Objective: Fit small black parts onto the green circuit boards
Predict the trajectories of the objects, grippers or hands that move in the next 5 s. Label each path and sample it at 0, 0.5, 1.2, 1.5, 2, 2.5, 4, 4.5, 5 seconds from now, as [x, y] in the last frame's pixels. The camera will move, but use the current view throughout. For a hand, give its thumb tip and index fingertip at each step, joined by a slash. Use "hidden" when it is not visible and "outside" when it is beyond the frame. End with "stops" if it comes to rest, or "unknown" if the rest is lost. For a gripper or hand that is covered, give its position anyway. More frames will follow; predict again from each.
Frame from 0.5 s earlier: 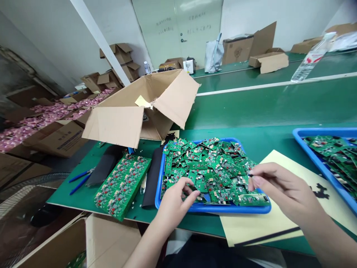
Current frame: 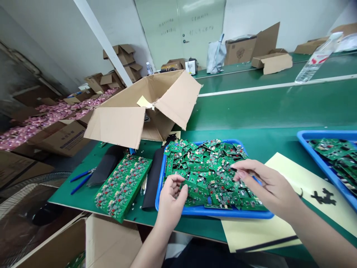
black foam strip: [245, 173] [253, 162] [275, 168] [276, 168] [235, 163] [236, 162] [238, 165] [236, 167] [243, 168]
small green circuit board: [191, 191] [226, 168] [227, 174] [228, 174] [226, 172] [225, 173] [226, 176] [227, 176] [230, 169]
left hand: [189, 186]/[184, 182] [225, 157]/[225, 153] [228, 165]/[237, 162] [228, 164]/[236, 163] [225, 163]/[233, 171] [226, 161]/[233, 165] [236, 165]/[232, 173] [237, 166]/[233, 170] [241, 176]/[239, 165]
right hand: [240, 172]/[230, 170] [240, 159]/[233, 141] [235, 166]/[227, 159] [235, 165]/[227, 159] [235, 164]/[228, 157] [235, 163]/[229, 160] [241, 164]/[235, 166] [244, 169]/[233, 167] [253, 172]/[240, 162]

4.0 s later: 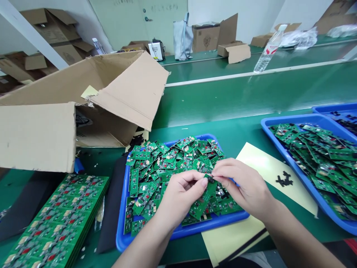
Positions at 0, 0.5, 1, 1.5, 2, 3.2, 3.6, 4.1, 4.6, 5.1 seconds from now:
black foam strip: [215, 178] [214, 181] [222, 186] [222, 183] [225, 192] [209, 193] [234, 197] [227, 186] [227, 181] [209, 185]
small green circuit board: [203, 197] [203, 197] [207, 186] [205, 180] [202, 180] [201, 190] [203, 195] [202, 204] [200, 205] [195, 207]
left hand: [214, 180]/[209, 189] [214, 183]/[211, 186] [221, 198]/[216, 175] [210, 189]/[210, 171] [202, 183]/[196, 166] [205, 196]/[206, 189] [209, 206]/[204, 184] [199, 199]/[204, 178] [199, 195]/[210, 183] [210, 193]/[209, 201]
right hand: [218, 176]/[212, 179] [223, 180]/[210, 184] [232, 185]/[219, 185] [221, 185]/[216, 186] [225, 192]/[216, 194] [211, 194]/[201, 185] [215, 187]/[204, 185] [217, 185]/[211, 189] [217, 179]/[211, 182] [228, 184]/[211, 191]

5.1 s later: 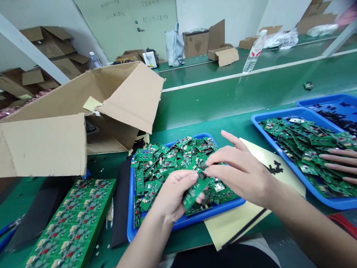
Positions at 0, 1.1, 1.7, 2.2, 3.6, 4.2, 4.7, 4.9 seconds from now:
black foam strip: [204, 172] [209, 163] [217, 183] [221, 191] [213, 181] [233, 181] [234, 178] [223, 183]
small green circuit board: [194, 191] [201, 179] [202, 175] [197, 174] [200, 175] [199, 177] [201, 180] [204, 185]
left hand: [205, 177]/[206, 186] [209, 177]/[205, 180] [204, 182]/[202, 162] [200, 181]/[198, 165] [198, 178]/[203, 181] [199, 184]/[204, 189] [204, 186]/[208, 193] [205, 190]/[209, 197]
right hand: [219, 169]/[207, 177] [216, 169]/[200, 153] [215, 182]/[212, 190] [222, 191]/[211, 181] [217, 183]/[215, 195] [219, 174]/[219, 184] [218, 173]/[213, 180] [217, 176]/[217, 187]

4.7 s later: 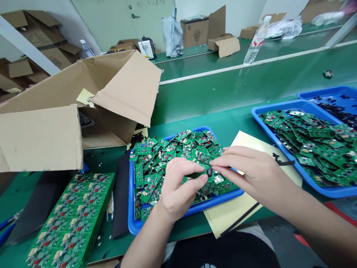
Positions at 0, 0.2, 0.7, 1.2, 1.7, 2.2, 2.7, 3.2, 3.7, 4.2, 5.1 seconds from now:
black foam strip: [234, 170] [224, 174] [212, 191] [208, 173] [219, 169] [209, 167] [230, 176] [237, 192] [243, 174] [320, 119] [199, 138]
small green circuit board: [201, 172] [204, 177] [203, 189] [194, 171] [195, 164] [197, 164] [202, 168] [208, 178] [215, 163] [311, 121] hidden
small green circuit board: hidden hidden hidden hidden hidden hidden hidden hidden hidden [175, 138] [187, 140]
left hand: [204, 177]/[209, 184] [205, 182]/[209, 189] [209, 198]/[199, 201] [199, 177]/[196, 163] [199, 173]/[198, 151] [194, 169]/[202, 159] [193, 163]/[192, 153] [197, 163]/[202, 164] [196, 157]/[198, 151] [168, 139]/[171, 140] [178, 153]/[194, 148]
right hand: [218, 164]/[213, 172] [217, 167]/[217, 178] [209, 186]/[204, 188] [206, 171]/[201, 179] [207, 166]/[204, 174] [209, 155]/[208, 164] [213, 178]/[220, 174] [218, 188]/[221, 186] [227, 169]/[229, 165] [309, 114]/[313, 120] [193, 142]/[196, 138]

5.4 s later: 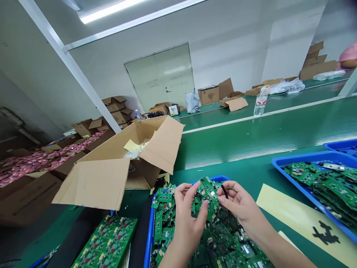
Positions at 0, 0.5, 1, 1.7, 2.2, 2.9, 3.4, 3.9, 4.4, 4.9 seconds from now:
black foam strip: [224, 191] [221, 207] [221, 215] [225, 215] [230, 201] [227, 211] [225, 211] [229, 211] [230, 213] [235, 204]
small green circuit board: [209, 194] [215, 213] [216, 224] [218, 228] [214, 220] [222, 230] [221, 230] [220, 224] [220, 223] [220, 216]
left hand: [203, 202]/[204, 185] [212, 207]/[217, 204] [219, 214]/[219, 215] [219, 214]/[220, 214] [214, 210]/[209, 189] [219, 213]/[222, 203] [219, 213]/[223, 206] [219, 210]/[222, 201] [222, 216]/[224, 202] [221, 218]/[217, 196]
right hand: [218, 196]/[221, 189] [223, 205]/[218, 209] [223, 217]/[216, 217] [225, 215]/[221, 218] [233, 203]/[224, 198] [228, 212]/[226, 215] [228, 213]/[222, 215] [229, 210]/[225, 209] [230, 213]/[225, 215] [229, 217]/[223, 199]

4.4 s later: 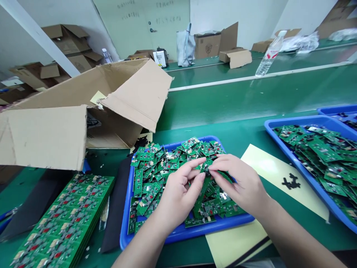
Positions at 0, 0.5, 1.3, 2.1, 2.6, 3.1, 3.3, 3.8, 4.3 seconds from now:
black foam strip: [215, 171] [223, 162] [219, 174] [218, 169] [209, 178] [211, 182] [212, 184] [210, 183] [210, 181]
small green circuit board: [202, 181] [204, 175] [205, 170] [201, 172] [204, 176] [208, 180] [209, 182] [207, 182] [200, 183]
left hand: [205, 175]/[209, 161] [204, 177]/[203, 155] [208, 177]/[204, 163] [195, 170]/[199, 169] [197, 176]/[206, 175] [202, 181]/[210, 178] [203, 183]/[210, 180] [206, 183]/[208, 180] [212, 189]/[208, 180]
right hand: [214, 171]/[209, 174] [212, 176]/[209, 158] [217, 173]/[212, 176] [238, 171]/[238, 162] [210, 181]/[202, 173] [211, 184]/[204, 175] [213, 187]/[204, 178] [210, 186]/[211, 187] [214, 184]/[213, 191]

